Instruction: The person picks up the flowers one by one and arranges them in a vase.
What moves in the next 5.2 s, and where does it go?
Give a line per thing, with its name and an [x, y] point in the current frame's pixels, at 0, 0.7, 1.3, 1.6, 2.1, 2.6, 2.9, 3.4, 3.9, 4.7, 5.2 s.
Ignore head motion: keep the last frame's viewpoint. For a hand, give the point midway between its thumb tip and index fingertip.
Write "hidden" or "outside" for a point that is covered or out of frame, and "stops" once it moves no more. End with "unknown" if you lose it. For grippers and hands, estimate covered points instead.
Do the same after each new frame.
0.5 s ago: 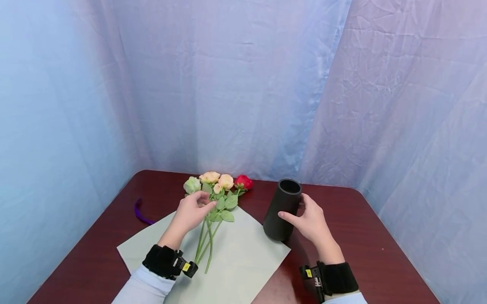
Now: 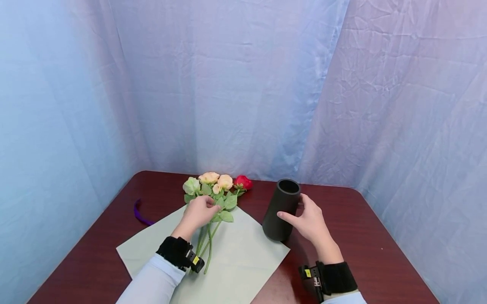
peach rose with side bud: [218, 203] [218, 203] [220, 205] [220, 205] [221, 206] [222, 204] [222, 203] [221, 201] [223, 202] [230, 202] [231, 201]

